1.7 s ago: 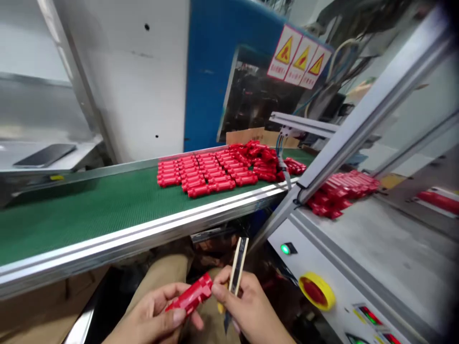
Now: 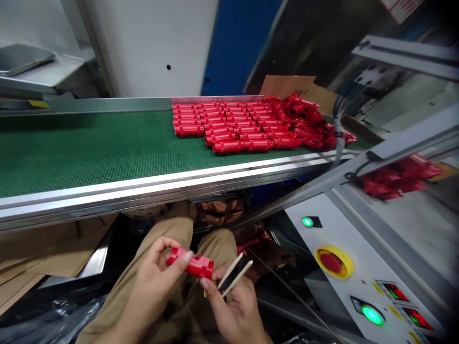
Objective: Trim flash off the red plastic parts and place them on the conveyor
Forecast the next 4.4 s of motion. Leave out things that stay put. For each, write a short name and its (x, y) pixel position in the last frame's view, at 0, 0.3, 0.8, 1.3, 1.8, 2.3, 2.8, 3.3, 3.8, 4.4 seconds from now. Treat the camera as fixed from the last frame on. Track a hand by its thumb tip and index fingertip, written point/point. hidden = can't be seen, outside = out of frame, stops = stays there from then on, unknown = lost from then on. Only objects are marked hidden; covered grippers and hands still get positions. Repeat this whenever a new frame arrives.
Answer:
red plastic part: (191, 263) (192, 270) (179, 274) (174, 288) (171, 290) (177, 275) (177, 275) (177, 277) (175, 282) (167, 293)
cream utility knife: (231, 276) (235, 287) (258, 307) (238, 305) (230, 303) (221, 304) (230, 310) (228, 308) (218, 315) (231, 309)
left hand: (197, 254)/(180, 249) (180, 245)/(177, 261) (189, 265)/(195, 261) (176, 261)/(188, 273) (175, 259)/(186, 279) (175, 268)/(179, 258) (174, 268)/(178, 257) (173, 269)/(180, 259) (177, 266)/(184, 261) (169, 256)/(182, 277)
right hand: (207, 281)/(208, 287) (208, 286)/(212, 300) (210, 280)/(204, 279) (199, 294)/(195, 282) (195, 292)/(192, 283) (200, 285)/(195, 279) (200, 300)/(197, 280) (200, 295)/(197, 281) (207, 313)/(201, 302) (195, 309)/(190, 289)

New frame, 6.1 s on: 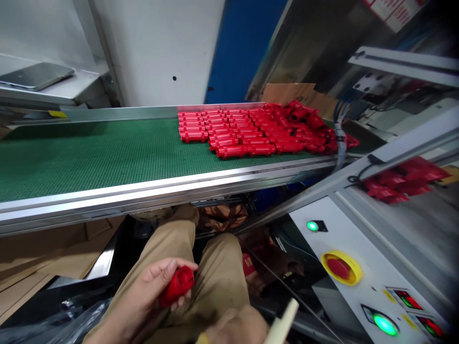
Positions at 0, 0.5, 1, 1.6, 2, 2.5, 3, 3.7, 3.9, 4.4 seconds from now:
red plastic part: (177, 286) (180, 272) (180, 275) (181, 271) (181, 277) (169, 265) (172, 266) (170, 265) (173, 268) (175, 270)
cream utility knife: (281, 326) (235, 317) (230, 312) (252, 278) (221, 278) (234, 312) (217, 328) (251, 318) (227, 326) (223, 326)
left hand: (180, 258)/(193, 268) (173, 268)/(179, 253) (173, 271)/(181, 256) (175, 268)/(181, 253) (177, 272)/(182, 259) (170, 250)/(169, 237) (171, 252)/(172, 238) (171, 249)/(172, 238) (172, 250)/(174, 238) (173, 251)/(174, 240)
right hand: outside (205, 300)/(199, 283) (204, 304)/(197, 285) (213, 268)/(213, 285) (184, 272)/(190, 295) (197, 298)/(191, 282) (196, 323)/(188, 304) (213, 320)/(208, 302) (200, 321)/(192, 308) (193, 323)/(185, 308)

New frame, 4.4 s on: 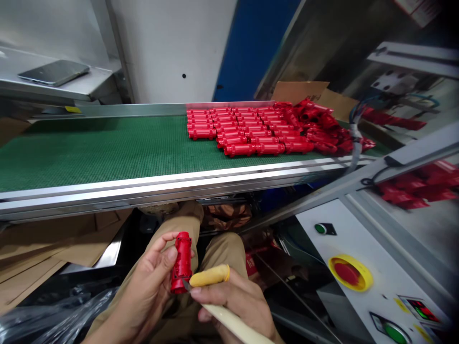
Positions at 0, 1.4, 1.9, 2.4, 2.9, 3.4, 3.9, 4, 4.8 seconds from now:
cream utility knife: (228, 319) (248, 333) (220, 313) (221, 310) (261, 286) (260, 301) (262, 307) (263, 309) (245, 289)
left hand: (180, 245)/(181, 234) (178, 246)/(171, 235) (174, 253)/(163, 245) (176, 259)/(159, 250) (176, 250)/(169, 240) (176, 255)/(169, 241) (174, 259)/(166, 243) (174, 259)/(165, 243) (179, 267)/(170, 249)
right hand: (199, 315)/(191, 299) (209, 343)/(197, 331) (204, 295)/(196, 280) (206, 293)/(200, 279) (218, 271)/(213, 263) (211, 280)/(205, 274) (213, 282)/(206, 281) (214, 286)/(207, 282) (203, 272)/(198, 282)

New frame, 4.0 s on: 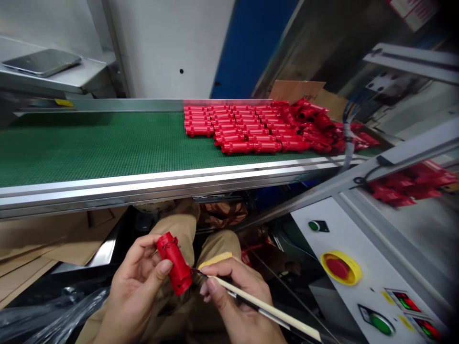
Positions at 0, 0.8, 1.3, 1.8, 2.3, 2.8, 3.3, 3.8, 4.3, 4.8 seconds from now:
red plastic part: (174, 263) (177, 265) (181, 265) (184, 272) (183, 272) (180, 268) (185, 279) (184, 278) (183, 273) (183, 272)
cream utility knife: (258, 305) (241, 286) (253, 296) (234, 303) (229, 304) (229, 309) (252, 306) (253, 306) (232, 310) (219, 311)
left hand: (170, 257)/(161, 241) (175, 265)/(166, 247) (176, 254)/(171, 246) (180, 264)/(176, 259) (183, 265)/(176, 258) (181, 263)/(172, 255) (181, 267)/(178, 253) (183, 267)/(177, 256) (178, 265)/(172, 253) (180, 267)/(175, 258)
right hand: (210, 283)/(204, 279) (200, 269)/(194, 280) (215, 268)/(208, 252) (203, 280)/(194, 263) (203, 281)/(194, 266) (208, 292)/(197, 279) (209, 281)/(201, 268) (209, 277)/(202, 269) (208, 297)/(200, 276) (205, 292)/(192, 276)

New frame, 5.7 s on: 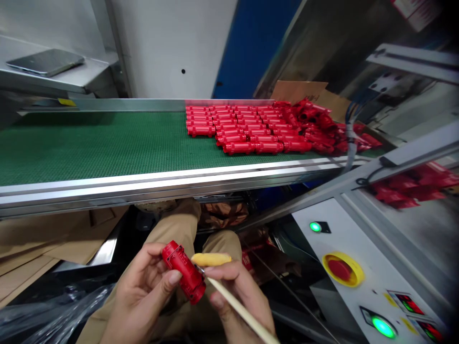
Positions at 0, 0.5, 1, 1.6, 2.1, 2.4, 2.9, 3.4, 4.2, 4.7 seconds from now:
red plastic part: (184, 271) (183, 270) (184, 272) (183, 272) (191, 270) (189, 272) (188, 276) (189, 276) (196, 282) (184, 269)
cream utility knife: (238, 307) (298, 302) (228, 310) (238, 307) (243, 302) (236, 315) (237, 315) (236, 317) (262, 301) (259, 273)
left hand: (179, 265)/(172, 256) (178, 262)/(170, 251) (178, 269)/(174, 257) (175, 262)/(171, 251) (180, 262)/(192, 256) (185, 265)/(182, 258) (186, 271)/(184, 261) (184, 268)/(181, 261) (180, 267)/(181, 261) (174, 272)/(168, 252)
right hand: (211, 300)/(205, 277) (275, 320)/(254, 311) (205, 299)/(197, 276) (220, 286)/(216, 272) (207, 279)/(201, 262) (209, 297)/(197, 281) (206, 298)/(197, 283) (211, 305)/(201, 284) (226, 288)/(216, 272) (219, 264)/(217, 274)

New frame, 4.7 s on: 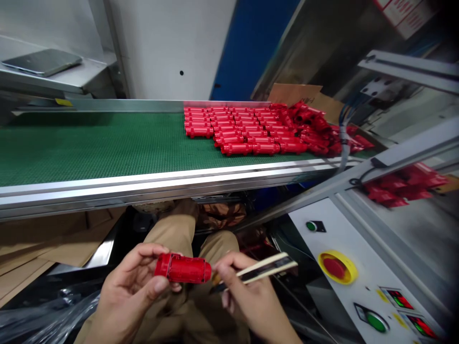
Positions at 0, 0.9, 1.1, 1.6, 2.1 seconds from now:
red plastic part: (183, 269) (168, 282) (168, 282) (165, 282) (170, 278)
cream utility knife: (257, 272) (214, 322) (215, 322) (222, 324) (216, 321)
left hand: (173, 272)/(167, 252) (187, 283)/(182, 267) (185, 283)/(180, 266) (180, 285)/(176, 265) (185, 285)/(178, 264)
right hand: (218, 264)/(216, 274) (203, 319)/(186, 300) (204, 316)/(188, 299) (209, 315)/(195, 300) (204, 314)/(192, 307)

